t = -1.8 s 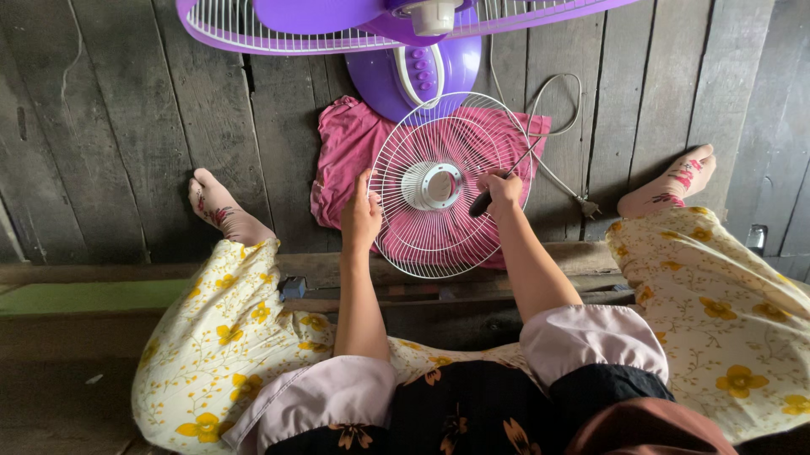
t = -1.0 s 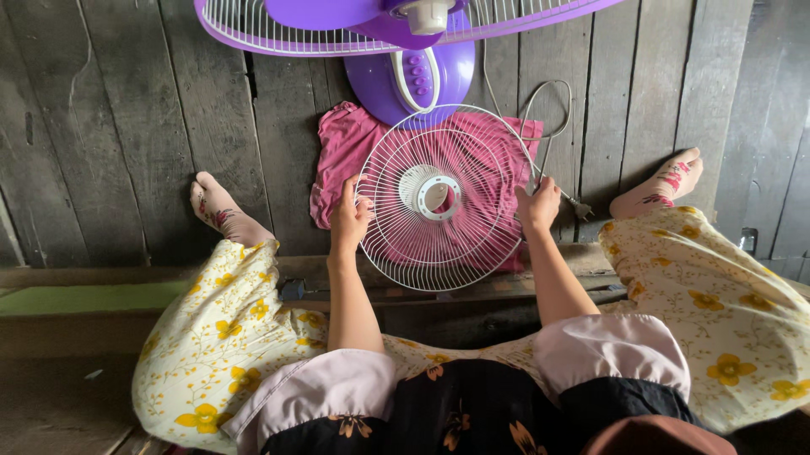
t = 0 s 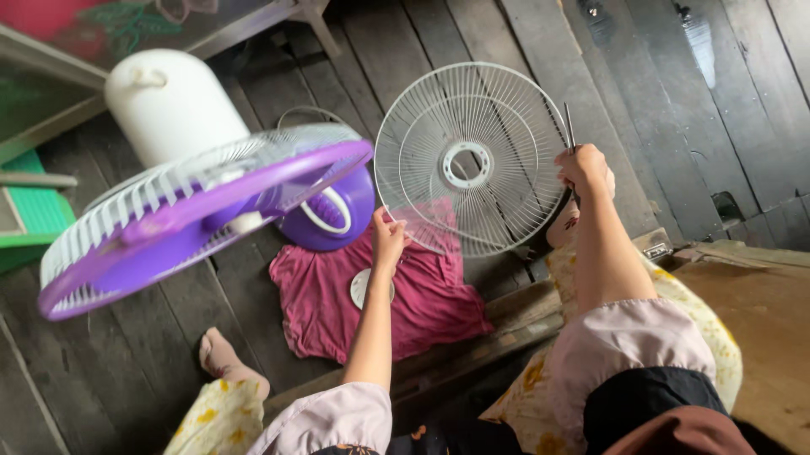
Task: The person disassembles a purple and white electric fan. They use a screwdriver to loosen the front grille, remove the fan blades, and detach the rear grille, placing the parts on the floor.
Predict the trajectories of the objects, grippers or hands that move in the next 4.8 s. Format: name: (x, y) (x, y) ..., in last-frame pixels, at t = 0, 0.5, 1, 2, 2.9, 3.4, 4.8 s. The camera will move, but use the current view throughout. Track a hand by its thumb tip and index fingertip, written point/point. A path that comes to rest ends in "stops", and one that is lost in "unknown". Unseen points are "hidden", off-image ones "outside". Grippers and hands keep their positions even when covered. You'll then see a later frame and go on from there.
white wire front grille: (471, 161) (489, 73) (509, 91) (489, 95) (488, 62) stops
black-handled screwdriver: (573, 155) (569, 134) (594, 120) (555, 167) (496, 230) (431, 281) (521, 162)
round white grille cap: (368, 289) (368, 289) (368, 289) (368, 289) (368, 289) (385, 294) (509, 131)
left hand: (404, 225)/(390, 209) (430, 142)/(439, 118) (447, 98)/(458, 93) (435, 141)/(419, 140) (401, 264)/(403, 255) (368, 316)/(360, 301) (411, 239)/(412, 230)
right hand: (563, 162)/(562, 165) (555, 129)/(553, 131) (601, 89)/(584, 102) (540, 153)/(549, 146) (481, 223)/(479, 222) (419, 288)/(415, 278) (513, 146)/(524, 137)

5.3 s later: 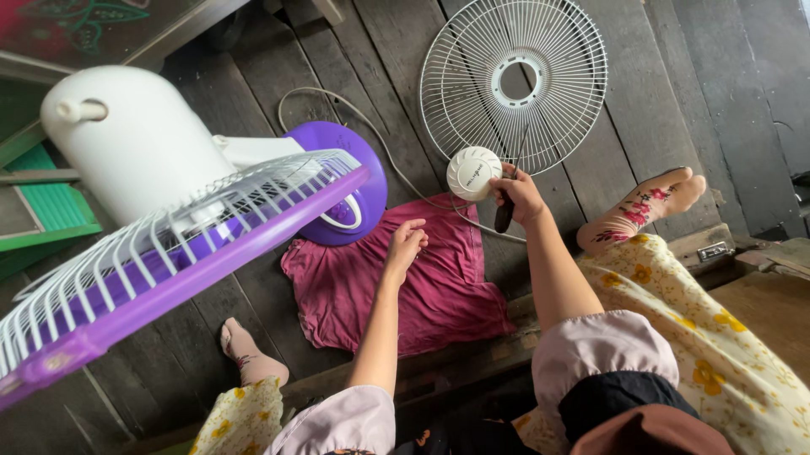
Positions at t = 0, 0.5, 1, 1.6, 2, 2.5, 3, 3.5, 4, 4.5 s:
black-handled screwdriver: (511, 190) (534, 161) (588, 173) (561, 177) (445, 255) (425, 282) (354, 344) stops
round white grille cap: (475, 173) (522, 112) (585, 135) (570, 127) stops
white blade lock nut: (226, 285) (226, 285) (226, 285) (226, 285) (226, 285) (226, 285) (226, 285) (210, 280) (212, 295) (207, 315)
purple fan blades: (146, 281) (146, 281) (146, 281) (146, 281) (146, 281) (146, 281) (162, 286) (157, 294) (137, 343) (140, 334)
left hand: (421, 233)/(423, 221) (429, 217)/(432, 206) (429, 220)/(432, 209) (413, 240)/(416, 230) (350, 276)/(350, 265) (234, 304)/(201, 296) (137, 323)/(109, 307) (124, 331)/(117, 310) (103, 367)/(103, 352) (98, 369)/(92, 347)
right hand: (492, 180)/(493, 166) (529, 136)/(540, 121) (587, 157)/(594, 148) (565, 158)/(572, 153) (438, 251)/(437, 242) (417, 284)/(421, 262) (333, 250)/(333, 250) (246, 234)/(240, 252) (239, 245)/(237, 271) (234, 264)/(220, 284)

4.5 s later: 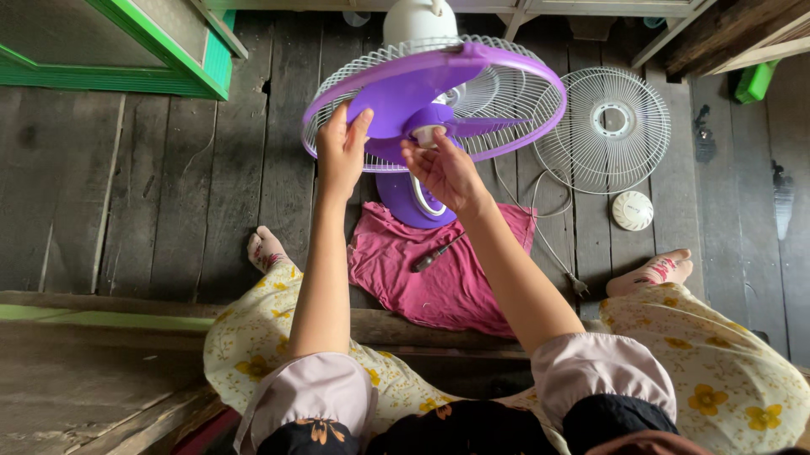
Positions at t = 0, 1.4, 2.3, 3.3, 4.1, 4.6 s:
white blade lock nut: (428, 136) (442, 136) (447, 136) (442, 139) (428, 131) (435, 133)
left hand: (370, 111)/(368, 100) (374, 136)/(367, 116) (377, 138)/(369, 114) (366, 136)/(365, 125) (359, 135)/(352, 128) (365, 137)/(360, 131)
right hand: (441, 129)/(412, 140) (453, 127)/(448, 136) (435, 134)/(458, 134) (429, 138)/(458, 137) (434, 126)/(426, 136) (447, 130)/(432, 142)

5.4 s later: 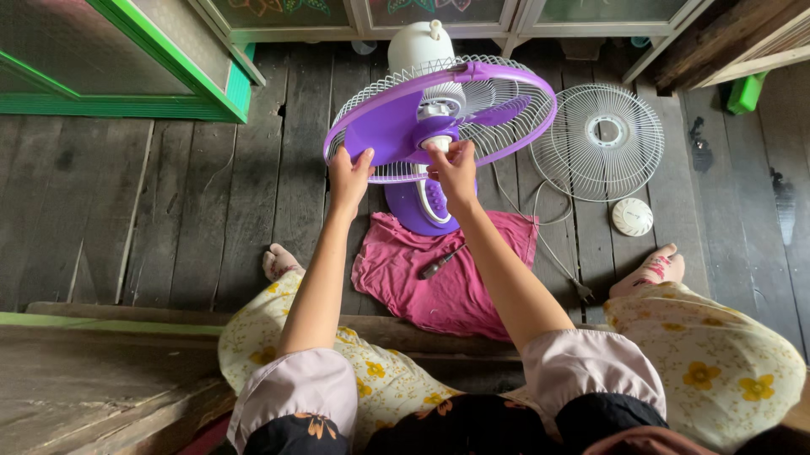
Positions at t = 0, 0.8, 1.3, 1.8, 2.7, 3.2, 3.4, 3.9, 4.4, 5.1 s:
right hand: (433, 146)/(448, 149) (440, 150)/(444, 155) (450, 148)/(436, 159) (446, 147)/(444, 158) (463, 151)/(450, 158) (437, 154)/(457, 149) (451, 147)/(452, 149) (443, 137)/(437, 148) (437, 146)/(458, 141) (441, 146)/(461, 143)

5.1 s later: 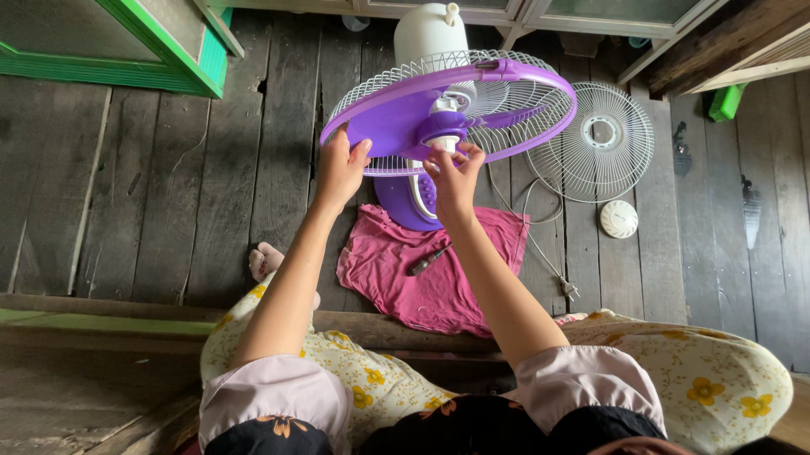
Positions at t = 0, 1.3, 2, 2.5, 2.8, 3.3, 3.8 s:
left hand: (369, 141)/(360, 139) (370, 138)/(363, 131) (371, 137)/(363, 130) (372, 137)/(365, 125) (374, 137)/(366, 121) stops
right hand: (440, 146)/(460, 145) (445, 145)/(459, 146) (434, 145)/(466, 134) (466, 143)/(439, 148) (429, 149)/(463, 133) (462, 141)/(462, 142) (465, 140)/(442, 149)

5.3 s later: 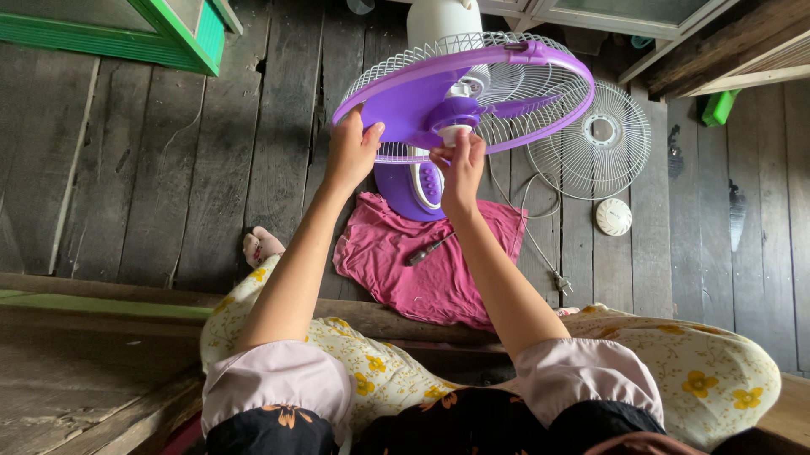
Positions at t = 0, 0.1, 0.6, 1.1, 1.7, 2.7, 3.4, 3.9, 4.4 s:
white blade lock nut: (453, 134) (453, 134) (456, 133) (454, 134) (457, 135) (459, 137) (483, 161) (557, 204) (581, 238)
purple fan blades: (423, 112) (423, 113) (424, 112) (423, 112) (427, 112) (428, 113) (431, 107) (420, 92) (394, 103)
left hand: (381, 125)/(374, 101) (381, 124)/(374, 102) (382, 124)/(375, 101) (382, 123)/(376, 106) (384, 123)/(377, 103) (386, 124)/(379, 101) (384, 121)/(380, 108) (380, 105)/(371, 93) (389, 101)/(373, 93)
right hand: (466, 132)/(459, 132) (474, 135)/(445, 142) (442, 135)/(473, 124) (470, 135)/(435, 143) (469, 130)/(456, 131) (453, 133)/(473, 124) (493, 160)/(492, 159) (561, 205)/(565, 205) (575, 236)/(587, 238)

